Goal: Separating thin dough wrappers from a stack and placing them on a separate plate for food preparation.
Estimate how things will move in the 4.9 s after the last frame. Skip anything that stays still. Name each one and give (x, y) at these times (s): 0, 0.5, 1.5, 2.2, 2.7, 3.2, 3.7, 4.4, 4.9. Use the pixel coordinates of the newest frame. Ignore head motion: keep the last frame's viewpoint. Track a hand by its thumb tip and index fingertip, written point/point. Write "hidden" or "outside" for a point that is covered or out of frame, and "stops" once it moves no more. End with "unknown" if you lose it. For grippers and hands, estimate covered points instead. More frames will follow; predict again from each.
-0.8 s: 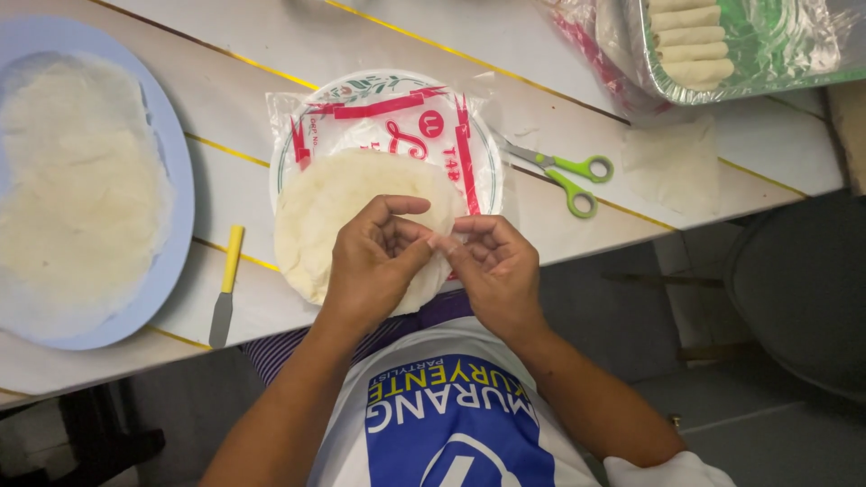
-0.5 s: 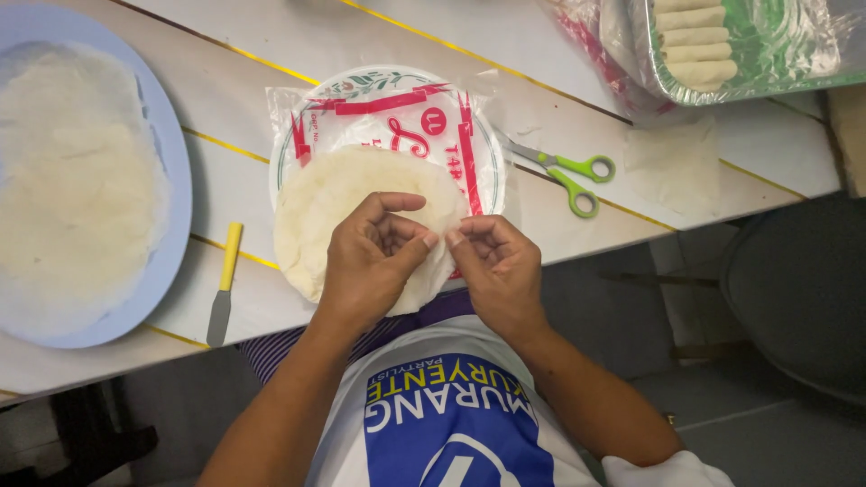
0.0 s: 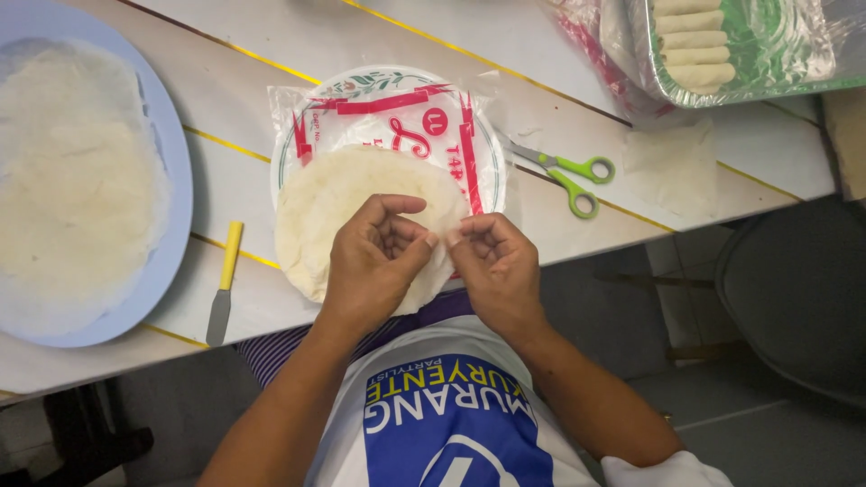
stack of thin round dough wrappers: (368, 229) (368, 229) (368, 230) (368, 229) (368, 229) (368, 231) (367, 232) (368, 232) (352, 249)
left hand: (432, 239)/(421, 209) (424, 240)/(416, 215) (431, 234)/(419, 206) (442, 232)/(430, 203) (436, 230)/(424, 201) (438, 230)/(427, 196) (432, 234)/(420, 201) (453, 257)/(433, 221) (381, 354)/(367, 329)
right hand: (453, 237)/(457, 231) (451, 240)/(455, 240) (452, 231)/(469, 206) (454, 235)/(469, 204) (458, 229)/(464, 205) (456, 232)/(462, 211) (463, 223)/(466, 213) (452, 243)/(458, 191) (421, 313)/(407, 278)

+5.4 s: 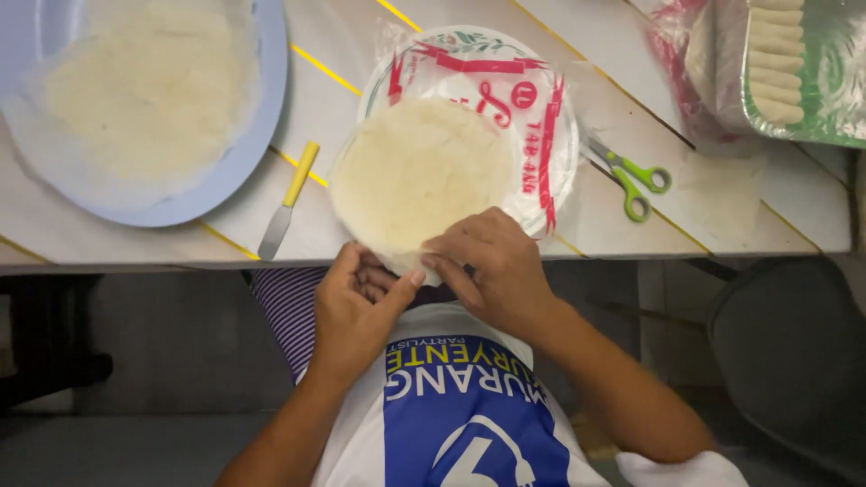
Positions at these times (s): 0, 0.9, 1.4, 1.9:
left hand: (417, 277)/(389, 260) (383, 238)/(353, 210) (377, 239)/(345, 211) (376, 241)/(347, 211)
right hand: (426, 258)/(425, 250) (406, 235)/(406, 233) (390, 228)/(395, 228) (380, 224)/(378, 220)

